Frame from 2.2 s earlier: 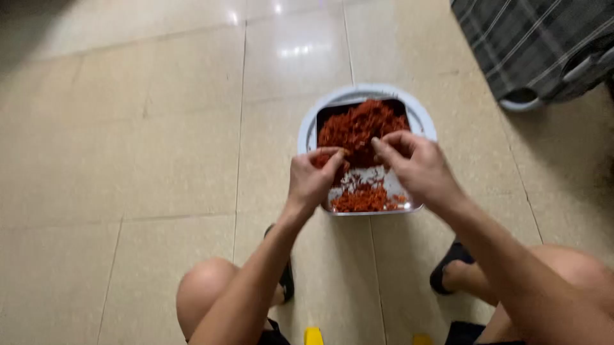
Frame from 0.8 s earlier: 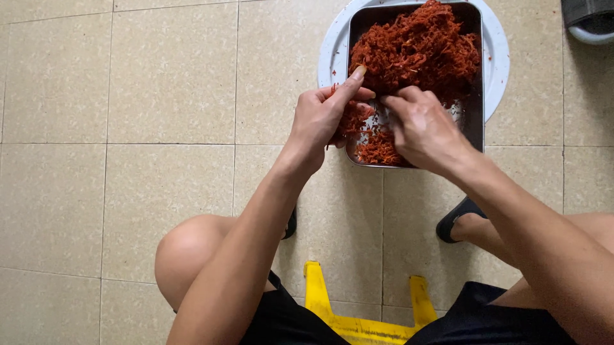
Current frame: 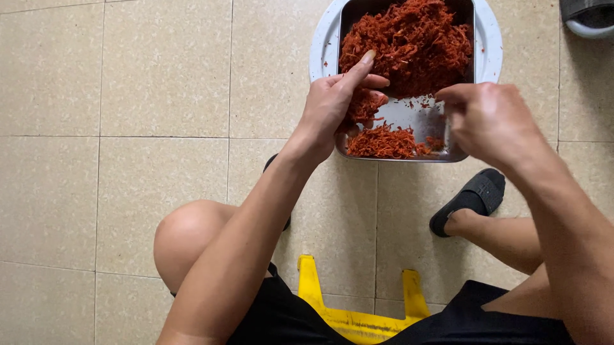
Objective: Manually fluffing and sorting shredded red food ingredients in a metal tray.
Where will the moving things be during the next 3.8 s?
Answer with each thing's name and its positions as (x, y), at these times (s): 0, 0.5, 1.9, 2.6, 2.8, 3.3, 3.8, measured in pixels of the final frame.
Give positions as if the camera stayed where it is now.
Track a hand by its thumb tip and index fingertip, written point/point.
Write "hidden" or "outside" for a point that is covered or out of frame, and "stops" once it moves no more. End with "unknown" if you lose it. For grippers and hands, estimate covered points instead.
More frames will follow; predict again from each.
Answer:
handful of red shredded food: (362, 106) (362, 107) (357, 102) (364, 105) (369, 100) (382, 107) (379, 100)
small pile of fine red shreds: (384, 143) (384, 143) (425, 150) (449, 139) stops
left hand: (369, 58)/(383, 87) (369, 59)/(384, 85) (357, 52)/(381, 81) (371, 61)/(384, 87) (371, 56)/(391, 83) (395, 63)/(415, 90) (401, 67)/(413, 83)
right hand: (459, 111)/(442, 99) (436, 137)/(439, 126) (391, 117)/(381, 98) (435, 135)/(426, 119) (452, 106)/(450, 95) (404, 106)/(400, 93) (417, 92)/(412, 80)

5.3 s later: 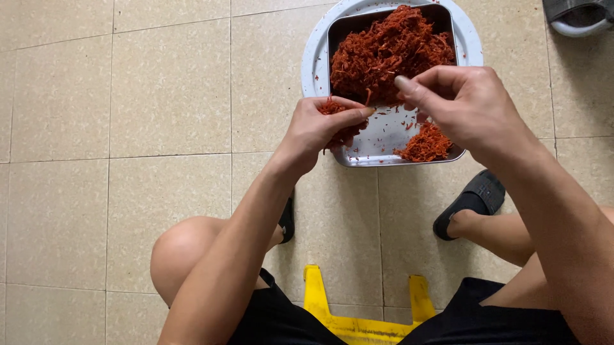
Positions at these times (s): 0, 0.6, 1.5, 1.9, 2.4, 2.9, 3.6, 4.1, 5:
left hand: (366, 113)/(366, 112) (372, 112)/(373, 113) (373, 114)/(380, 114) (370, 113)/(376, 106) (369, 110)/(373, 105) (364, 104)/(367, 100) (371, 116)/(373, 109) (364, 120)/(371, 111) (364, 108)/(373, 103)
right hand: (401, 88)/(403, 99) (386, 105)/(391, 101) (385, 103)/(391, 103) (389, 102)/(388, 103) (387, 91)/(381, 102) (383, 98)/(383, 108) (385, 101)/(381, 111) (390, 121)/(391, 114) (406, 84)/(401, 98)

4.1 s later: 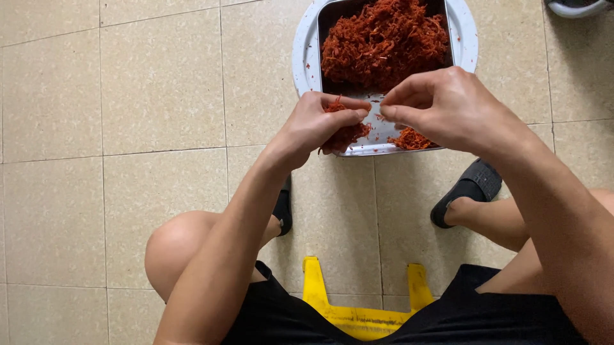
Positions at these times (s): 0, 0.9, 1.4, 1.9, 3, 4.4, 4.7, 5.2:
handful of red shredded food: (342, 126) (344, 116) (341, 108) (349, 117) (344, 108) (344, 108) (336, 101) (341, 106)
left hand: (361, 114)/(368, 105) (361, 101)/(370, 96) (360, 102)/(365, 95) (369, 107)/(375, 98) (362, 90)/(371, 74) (362, 90)/(369, 78) (353, 85)/(359, 71) (360, 91)/(368, 76)
right hand: (387, 114)/(389, 107) (402, 76)/(398, 90) (402, 73)/(404, 91) (383, 92)/(391, 104) (389, 88)/(388, 86) (386, 89)/(385, 100) (407, 75)/(406, 87) (389, 89)/(388, 91)

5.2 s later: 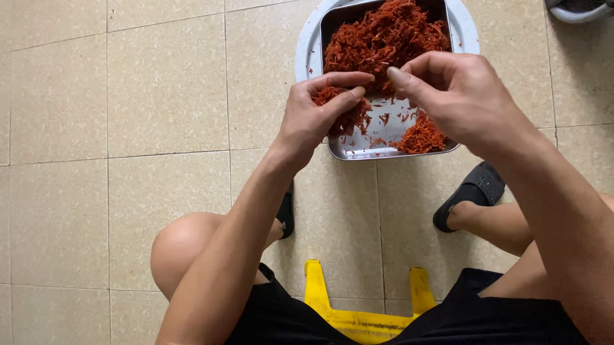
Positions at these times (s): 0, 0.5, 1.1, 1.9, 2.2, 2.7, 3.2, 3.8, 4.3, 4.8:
left hand: (360, 93)/(368, 78) (361, 91)/(371, 77) (358, 86)/(369, 73) (363, 97)/(368, 89) (365, 96)/(371, 89) (362, 96)/(367, 94) (370, 105)/(374, 97) (366, 103)/(372, 96) (373, 106)/(374, 102) (365, 102)/(367, 98)
right hand: (389, 91)/(388, 93) (382, 86)/(383, 96) (393, 78)/(390, 90) (411, 56)/(402, 73) (387, 84)/(392, 91) (398, 76)/(398, 81) (393, 73)/(384, 88) (387, 88)/(387, 86) (379, 95)/(384, 103) (384, 98)/(388, 94)

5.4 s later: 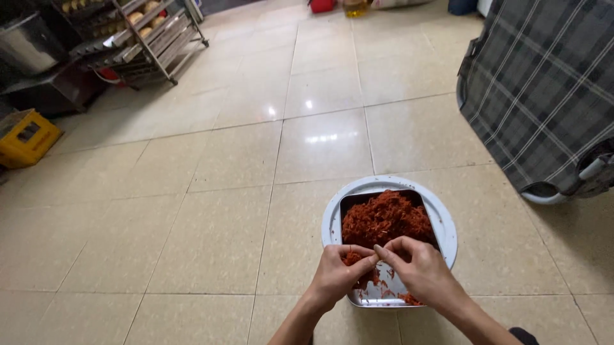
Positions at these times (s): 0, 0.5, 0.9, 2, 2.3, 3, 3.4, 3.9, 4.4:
handful of red shredded food: (359, 267) (358, 263) (358, 255) (353, 249) (355, 251) (355, 254) (354, 252) (351, 251) (346, 249)
left hand: (374, 257)/(377, 256) (373, 256)/(374, 253) (373, 250)/(376, 248) (361, 232)/(371, 233) (365, 234)/(372, 234) (366, 234)/(372, 247) (366, 239)/(374, 237) (361, 236)/(368, 235) (355, 233)/(362, 234)
right hand: (376, 249)/(383, 257) (384, 245)/(383, 244) (383, 234)/(383, 243) (376, 246)/(376, 247) (377, 241)/(380, 249) (386, 239)/(385, 235) (392, 226)/(384, 233) (387, 231)/(382, 234) (388, 230)/(385, 237)

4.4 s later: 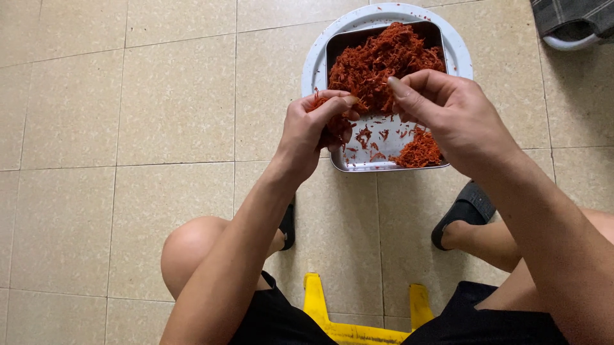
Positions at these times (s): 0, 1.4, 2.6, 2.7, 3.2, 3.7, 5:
handful of red shredded food: (333, 122) (341, 124) (342, 125) (339, 125) (345, 129) (344, 131) (342, 125)
left hand: (346, 100)/(354, 100) (360, 107)/(368, 103) (360, 109)/(366, 106) (358, 109)/(365, 105) (372, 121)/(377, 106) (363, 115)/(371, 112) (363, 111)/(368, 108)
right hand: (395, 91)/(388, 102) (391, 94)/(385, 100) (404, 87)/(395, 96) (409, 81)/(398, 89) (392, 98)/(384, 107) (397, 92)/(390, 96) (381, 102)/(386, 109)

